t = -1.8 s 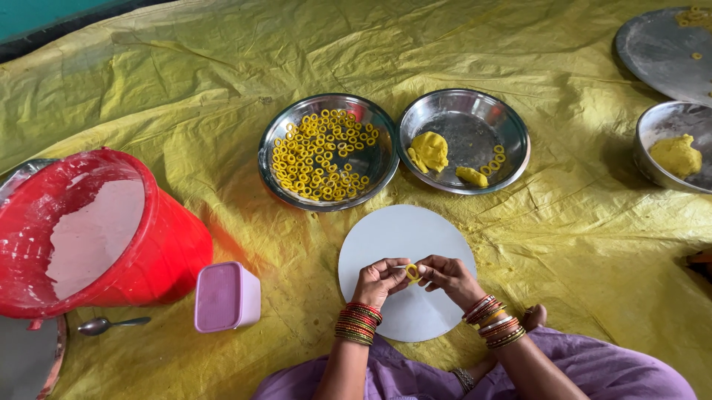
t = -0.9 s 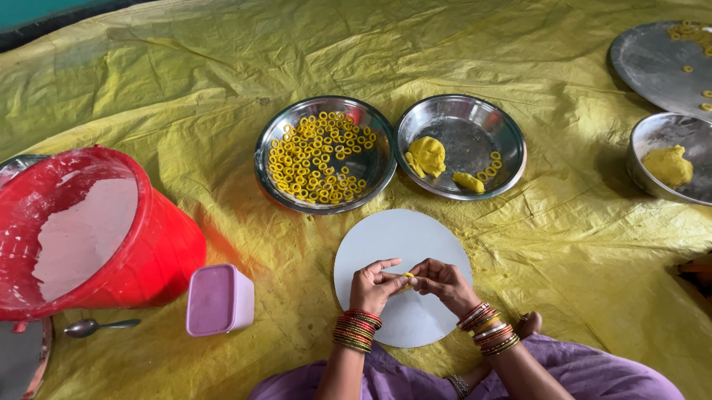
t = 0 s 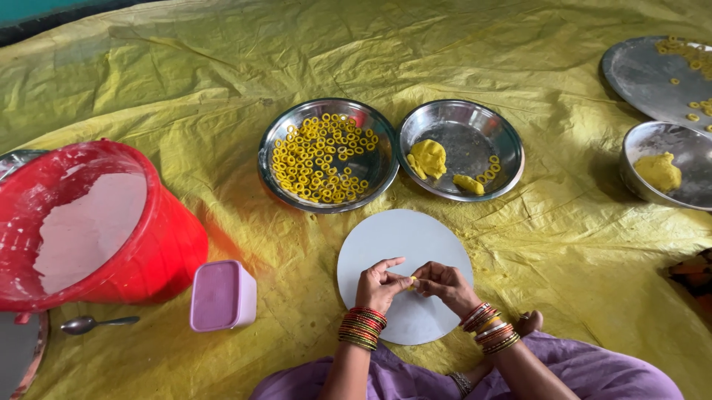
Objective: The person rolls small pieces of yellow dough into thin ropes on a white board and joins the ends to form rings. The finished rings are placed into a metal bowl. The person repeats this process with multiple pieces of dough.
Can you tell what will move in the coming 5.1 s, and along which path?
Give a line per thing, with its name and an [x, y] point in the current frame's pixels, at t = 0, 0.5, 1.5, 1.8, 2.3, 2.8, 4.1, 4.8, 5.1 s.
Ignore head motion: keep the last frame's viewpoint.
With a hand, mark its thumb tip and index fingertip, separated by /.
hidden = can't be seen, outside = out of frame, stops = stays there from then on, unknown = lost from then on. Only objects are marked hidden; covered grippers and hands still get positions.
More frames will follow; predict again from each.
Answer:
yellow dough ring: [413, 281] [491, 179] stops
left hand: [411, 279]/[404, 260] [402, 272]/[398, 261] [409, 282]/[409, 273] [398, 265]/[404, 260] [401, 266]/[399, 257] [409, 271]/[406, 252] stops
right hand: [420, 284]/[415, 280] [496, 202]/[490, 200] [423, 291]/[422, 278] [422, 279]/[416, 275] [418, 280]/[412, 277] [420, 277]/[413, 278] [411, 284]/[418, 272] [417, 281]/[422, 275] [414, 279]/[419, 274]

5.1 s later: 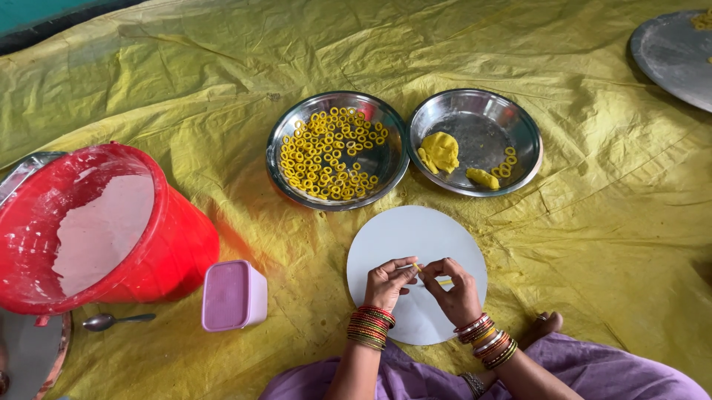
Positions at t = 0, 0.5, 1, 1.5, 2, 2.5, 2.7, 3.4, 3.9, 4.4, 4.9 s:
yellow dough ring: [417, 267] [413, 268] [422, 269] [420, 269] [422, 270] [467, 225] [470, 205] [480, 130] stops
thin yellow dough rope / ring: [444, 282] [444, 282] [444, 282] [444, 282] [444, 282] [444, 282] [444, 282] [424, 276] [420, 266] [416, 260] [415, 260]
left hand: [416, 267]/[417, 261] [412, 266]/[407, 251] [412, 266]/[414, 255] [418, 271]/[412, 257] [414, 268]/[409, 254] [414, 278]/[409, 266] [418, 285]/[412, 269] [418, 276]/[418, 273] [411, 269]/[416, 262] [406, 258]/[411, 251] [416, 263]/[412, 250]
right hand: [423, 278]/[428, 273] [427, 272]/[432, 270] [433, 266]/[423, 269] [429, 269]/[421, 269] [428, 269]/[422, 269] [480, 233]/[470, 229] [509, 223]/[503, 208] [434, 276]/[426, 265] [432, 271]/[429, 264] [426, 270]/[420, 262] [424, 272]/[422, 264]

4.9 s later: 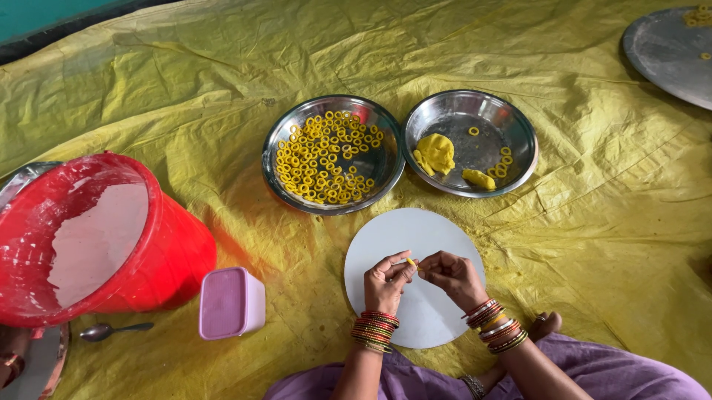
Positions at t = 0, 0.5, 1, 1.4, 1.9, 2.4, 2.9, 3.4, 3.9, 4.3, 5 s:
thin yellow dough rope / ring: [413, 263] [415, 263] [415, 264] [417, 266] [417, 266] [418, 268] [491, 147] [494, 121] stops
small yellow dough piece: [423, 163] [423, 163] [423, 163] [423, 163] [423, 163] [423, 163] [423, 163] [425, 164] [426, 165] [447, 172] [425, 282]
left hand: [415, 265]/[411, 252] [418, 269]/[415, 254] [417, 269]/[415, 253] [416, 266]/[409, 251] [406, 261]/[411, 253] [406, 262]/[409, 255] [413, 288]/[397, 261] [423, 321]/[394, 261] stops
right hand: [423, 274]/[421, 266] [434, 265]/[434, 248] [434, 267]/[429, 252] [434, 264]/[426, 256] [431, 264]/[420, 267] [429, 269]/[423, 265] [511, 160]/[509, 155] [426, 171]/[422, 150] [429, 174]/[423, 162] [454, 176]/[451, 167] [458, 277]/[448, 253]

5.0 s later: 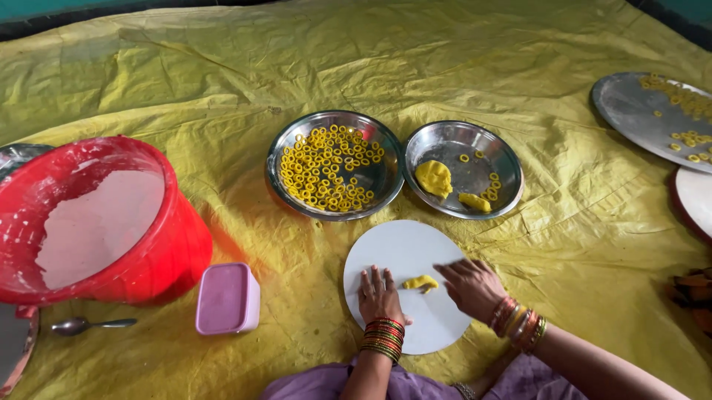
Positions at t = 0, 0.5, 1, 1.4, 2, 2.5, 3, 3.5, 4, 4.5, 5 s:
small yellow dough piece: [419, 283] [418, 287] [421, 267] [407, 289] [436, 288] [419, 296] [420, 291] [416, 289] [373, 265] [409, 281] hidden
small yellow dough piece: hidden hidden hidden hidden hidden hidden hidden hidden [440, 263] [415, 244] [408, 231]
left hand: [409, 324]/[383, 266] [368, 286]/[340, 254] [363, 288]/[347, 253] [378, 303]/[347, 255] [370, 288]/[350, 250] [386, 298]/[377, 297] [409, 307]/[406, 280] [407, 296]/[410, 285] [369, 266]/[376, 262] [398, 282]/[397, 264] [391, 289]/[387, 270]
right hand: [444, 286]/[436, 263] [384, 282]/[409, 243] [386, 250]/[420, 217] [374, 302]/[393, 264] [385, 276]/[417, 244] [408, 308]/[406, 271] [437, 285]/[442, 274] [419, 294]/[418, 285] [439, 268]/[436, 258] [425, 234]/[426, 219] [406, 323]/[430, 284]

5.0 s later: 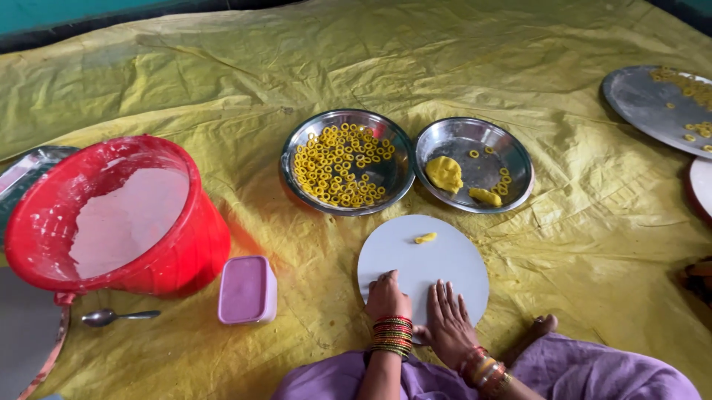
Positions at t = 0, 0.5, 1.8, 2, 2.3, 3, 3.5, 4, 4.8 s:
small yellow dough piece: hidden hidden [431, 267] [438, 283] [435, 289] [429, 275] [446, 260] [428, 282] [431, 284]
left hand: [399, 290]/[395, 272] [403, 293]/[396, 275] [400, 278]/[394, 261] [408, 281]/[405, 266] [425, 284]/[415, 274] [418, 276]/[422, 276] [418, 274]/[422, 276] [408, 276]/[412, 271] [401, 270]/[405, 266]
right hand: [415, 324]/[437, 285] [416, 300]/[443, 268] [426, 255]/[423, 238] [439, 294]/[434, 273] [436, 294]/[431, 279] [433, 282]/[424, 268] [444, 265]/[448, 255] [437, 277]/[430, 260] [411, 250]/[411, 225]

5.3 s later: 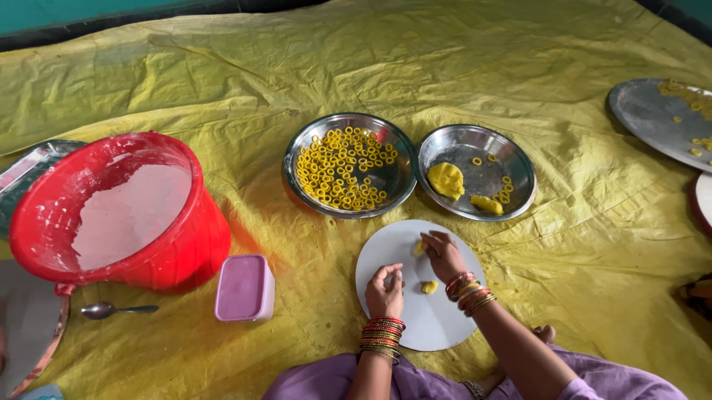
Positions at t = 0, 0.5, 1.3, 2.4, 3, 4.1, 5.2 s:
small yellow dough piece: [428, 287] hidden hidden hidden hidden [442, 285] [446, 280]
small yellow dough piece: [421, 246] [409, 234] [406, 229] stops
left hand: [398, 270]/[401, 265] [374, 280]/[369, 267] [372, 294]/[351, 267] stops
right hand: [426, 245]/[421, 231] [413, 230]/[418, 223] [411, 254]/[441, 234] [407, 263]/[444, 238] [397, 277]/[429, 247] [426, 274]/[434, 287] [453, 247]/[433, 253]

